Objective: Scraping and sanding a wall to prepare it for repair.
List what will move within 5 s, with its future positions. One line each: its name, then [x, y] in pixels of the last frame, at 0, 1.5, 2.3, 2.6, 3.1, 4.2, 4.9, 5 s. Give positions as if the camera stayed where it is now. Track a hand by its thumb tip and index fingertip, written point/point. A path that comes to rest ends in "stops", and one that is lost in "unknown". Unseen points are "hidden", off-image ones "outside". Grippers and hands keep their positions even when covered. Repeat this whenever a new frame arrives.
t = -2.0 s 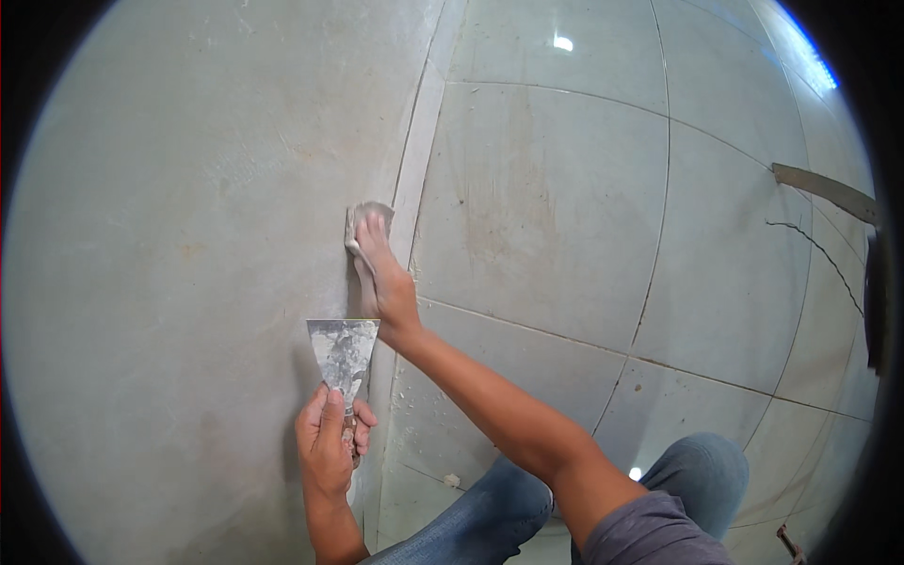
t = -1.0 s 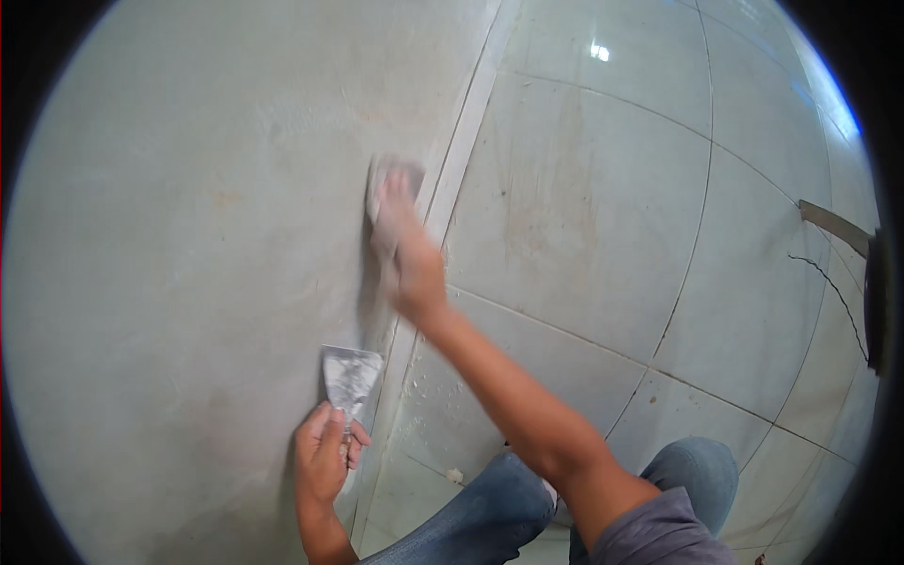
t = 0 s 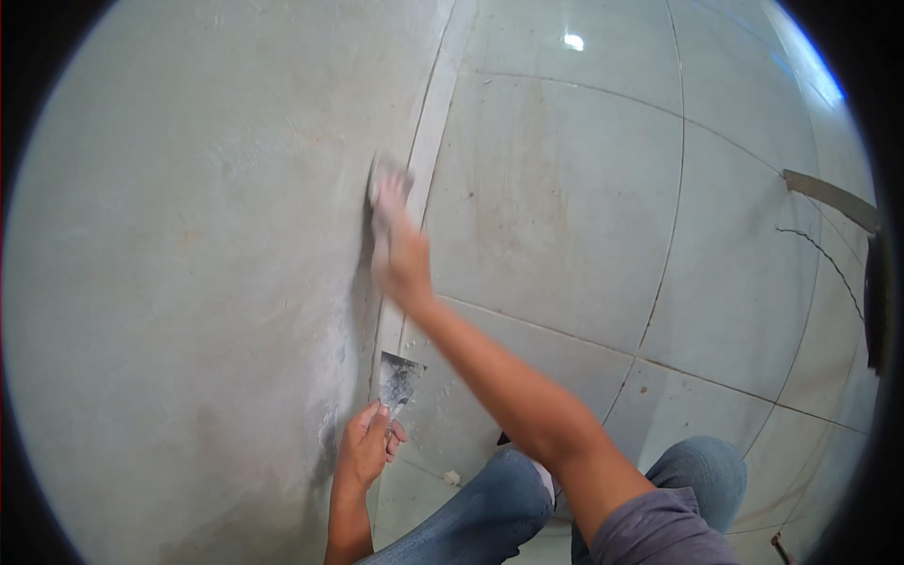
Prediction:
metal putty knife with wooden handle: [395, 394] [413, 262] [416, 295] [417, 301] [424, 324] [445, 364] [451, 358] [457, 359]
folded sandpaper sheet: [390, 184] [434, 139] [436, 149] [432, 147] [423, 164] [478, 63] outside [170, 27]
left hand: [387, 408]/[399, 423] [416, 301]/[409, 264] [407, 336]/[403, 301] [412, 344]/[408, 308] [414, 370]/[414, 336] [436, 395]/[439, 372] [441, 389]/[445, 364] [444, 390]/[448, 364]
right hand: [390, 197]/[394, 155] [439, 139]/[425, 134] [439, 146]/[424, 147] [435, 148]/[423, 144] [422, 183]/[417, 160] [453, 75]/[459, 49] [320, 43]/[301, 5] [197, 97]/[152, 55]

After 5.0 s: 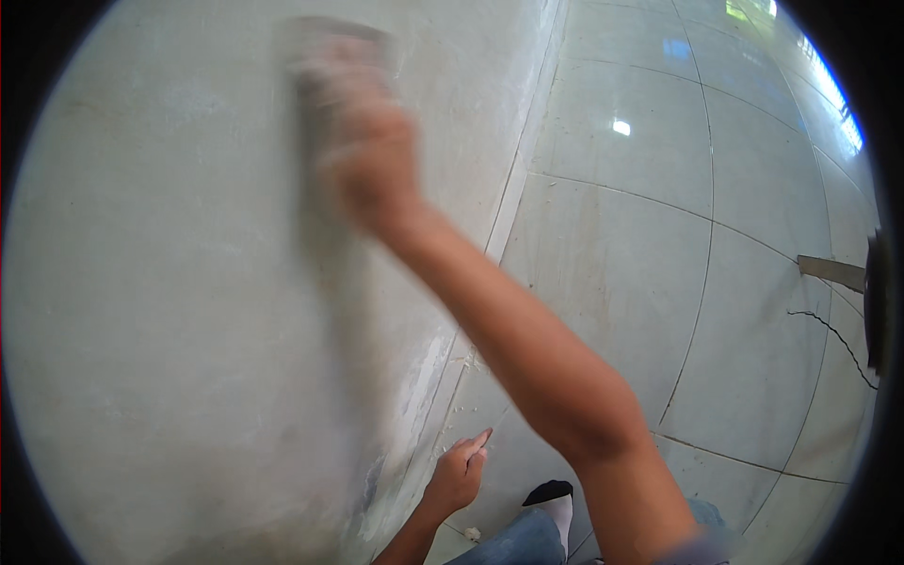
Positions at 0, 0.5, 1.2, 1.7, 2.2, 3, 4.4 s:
metal putty knife with wooden handle: [493, 425] hidden hidden [421, 510] [421, 534] [431, 529] [436, 530]
folded sandpaper sheet: [336, 56] [418, 204] [346, 412] [409, 344] [377, 454] [395, 426] [419, 474]
left hand: [478, 451]/[483, 430] [484, 454]/[489, 432] [419, 531]/[422, 517] [419, 532]/[424, 513] [423, 551]/[423, 534] [427, 548]/[431, 534] [436, 542]/[439, 529]
right hand: [342, 134]/[314, 74] [416, 267]/[406, 226] [363, 434]/[352, 397] [409, 362]/[410, 331] [374, 470]/[388, 447] [386, 458]/[400, 427] [406, 495]/[410, 474]

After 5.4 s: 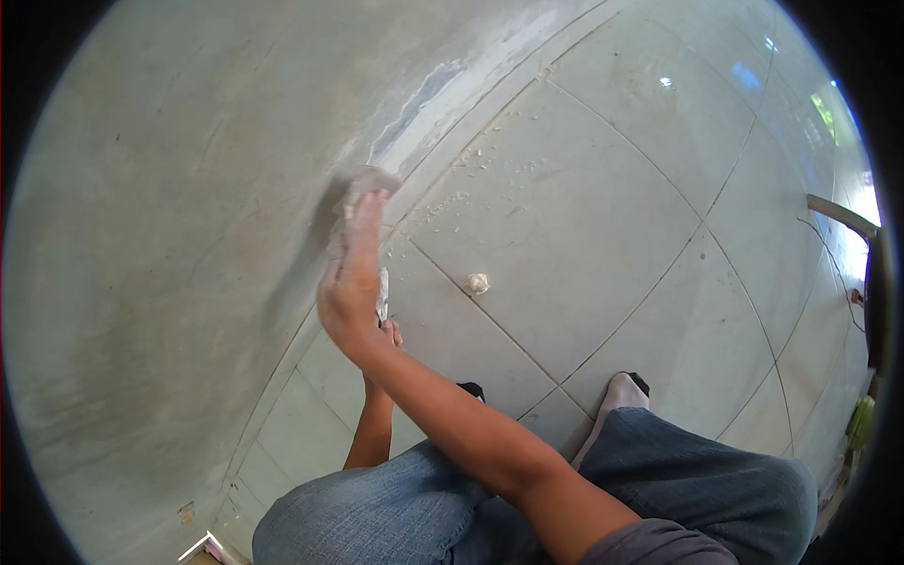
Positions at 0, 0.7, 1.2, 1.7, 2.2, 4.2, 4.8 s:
metal putty knife with wooden handle: [383, 304] [374, 289] [373, 307] [388, 298] [387, 302] [398, 316] [390, 311]
folded sandpaper sheet: [366, 195] [333, 163] outside outside [538, 10] [332, 280] [437, 131]
left hand: [386, 319]/[391, 318] [371, 329]/[378, 325] [378, 332]/[387, 322] [391, 320]/[400, 327] [392, 324]/[401, 330] [397, 343]/[393, 329] [400, 333]/[408, 321]
right hand: [339, 243]/[364, 199] [340, 177]/[361, 126] outside [441, 13]/outside [527, 29]/[538, 14] [346, 311]/[333, 275] [420, 166]/[434, 129]

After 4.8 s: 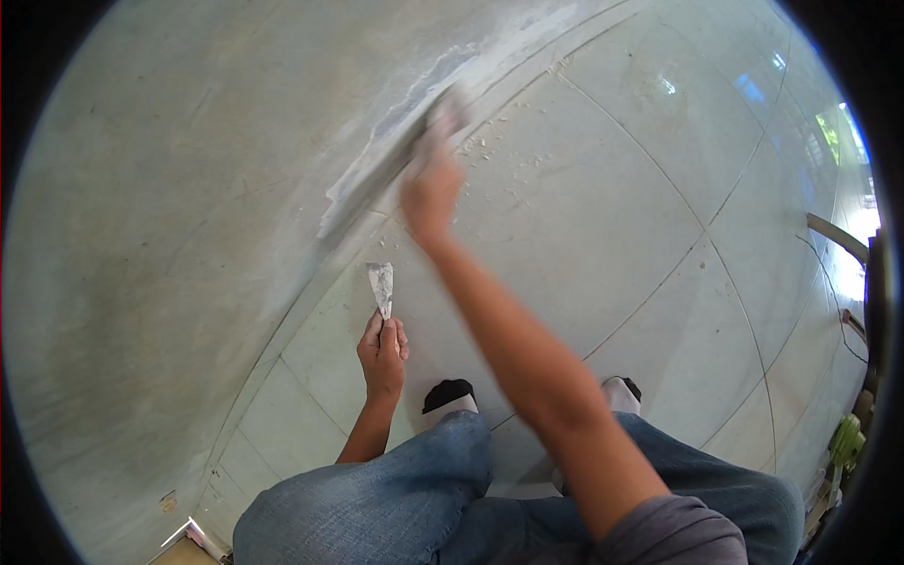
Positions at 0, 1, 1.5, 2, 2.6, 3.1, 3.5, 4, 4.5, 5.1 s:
metal putty knife with wooden handle: [383, 299] [396, 301] [397, 309] [439, 232] [497, 94] [496, 91] [495, 91] [517, 95] [491, 120] [459, 145]
folded sandpaper sheet: [446, 114] [393, 238] [404, 254] [391, 252] [421, 270] [416, 272] [420, 271] [414, 274] [417, 273] [422, 273]
left hand: [392, 324]/[401, 311] [346, 319]/[405, 306] [379, 286]/[403, 294] [368, 284]/[394, 287] [389, 292]/[414, 290] [387, 293]/[413, 294] [390, 292]/[416, 291] [379, 301]/[403, 299] [378, 302]/[402, 300] [386, 302]/[410, 301]
right hand: [426, 150]/[443, 113] [408, 242]/[393, 225] [455, 238]/[425, 253] [451, 231]/[435, 227] [512, 100]/[517, 104] [511, 96]/[516, 97] [510, 92]/[517, 97] [518, 92]/[514, 88] [485, 131]/[478, 123] [454, 166]/[451, 154]

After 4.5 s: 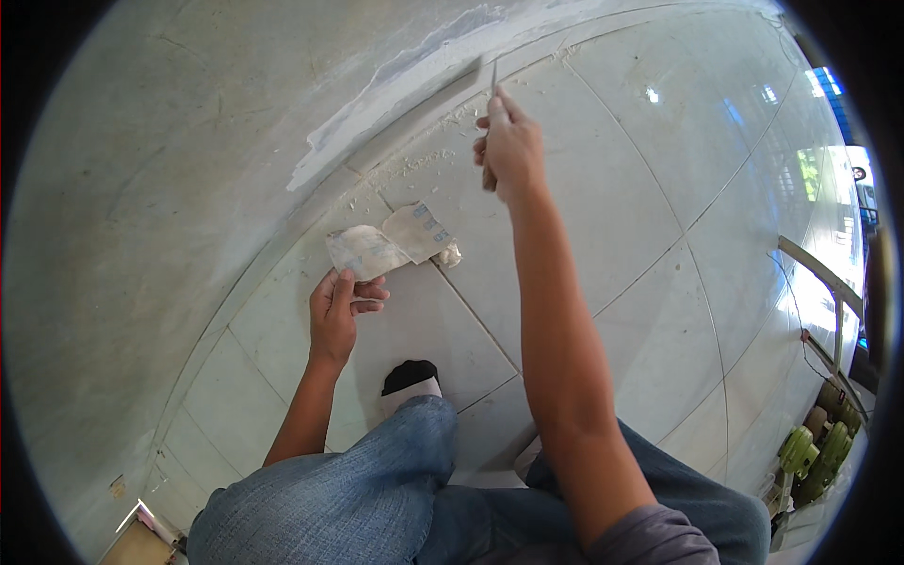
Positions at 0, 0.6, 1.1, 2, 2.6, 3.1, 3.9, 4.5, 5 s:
metal putty knife with wooden handle: [493, 93] [453, 114] [398, 135] [426, 112] [440, 100] [466, 83] [525, 47] [506, 55] [547, 42]
folded sandpaper sheet: [388, 243] [394, 243] [352, 253] [366, 249] [373, 247] [382, 245] [384, 247] [375, 248] [377, 250]
left hand: [344, 270]/[369, 271] [352, 271]/[377, 273] [327, 275]/[350, 278] [336, 274]/[357, 278] [337, 272]/[362, 274] [341, 273]/[361, 273] [342, 276]/[364, 279] [336, 277]/[356, 279] [333, 280]/[354, 280]
right hand: [486, 103]/[476, 95] [445, 134]/[441, 122] [393, 156]/[409, 129] [432, 123]/[448, 101] [438, 117]/[451, 99] [457, 102]/[467, 86] [520, 54]/[532, 45] [521, 65]/[510, 58] [537, 53]/[524, 58]

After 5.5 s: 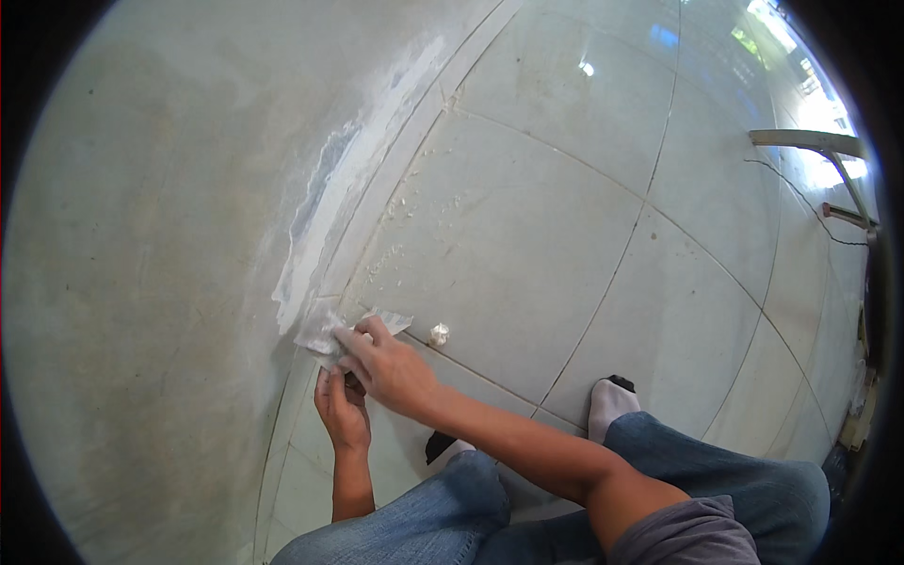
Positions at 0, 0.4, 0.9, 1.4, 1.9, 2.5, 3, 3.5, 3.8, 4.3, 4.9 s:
metal putty knife with wooden handle: [336, 339] [337, 345] [356, 344] [413, 256] [444, 87] [451, 75] [457, 72] [460, 60] [463, 57] [467, 60] [450, 86]
folded sandpaper sheet: [370, 325] [363, 317] [372, 320] [353, 308] [374, 339] [380, 343] [387, 343] stops
left hand: [332, 369]/[345, 350] [342, 355]/[345, 336] [351, 345]/[352, 329] [334, 342]/[344, 330] [363, 361]/[374, 350] [367, 364]/[378, 354] [373, 364]/[386, 354] [372, 366]/[383, 354] [375, 366]/[386, 355] stops
right hand: [352, 360]/[346, 328] [372, 347]/[379, 313] [392, 322]/[394, 311] [421, 285]/[427, 242] [454, 105]/[448, 91] [459, 91]/[451, 79] [459, 89]/[453, 76] [464, 81]/[459, 69] [464, 71]/[462, 61] [477, 71]/[466, 65] [472, 99]/[456, 90]

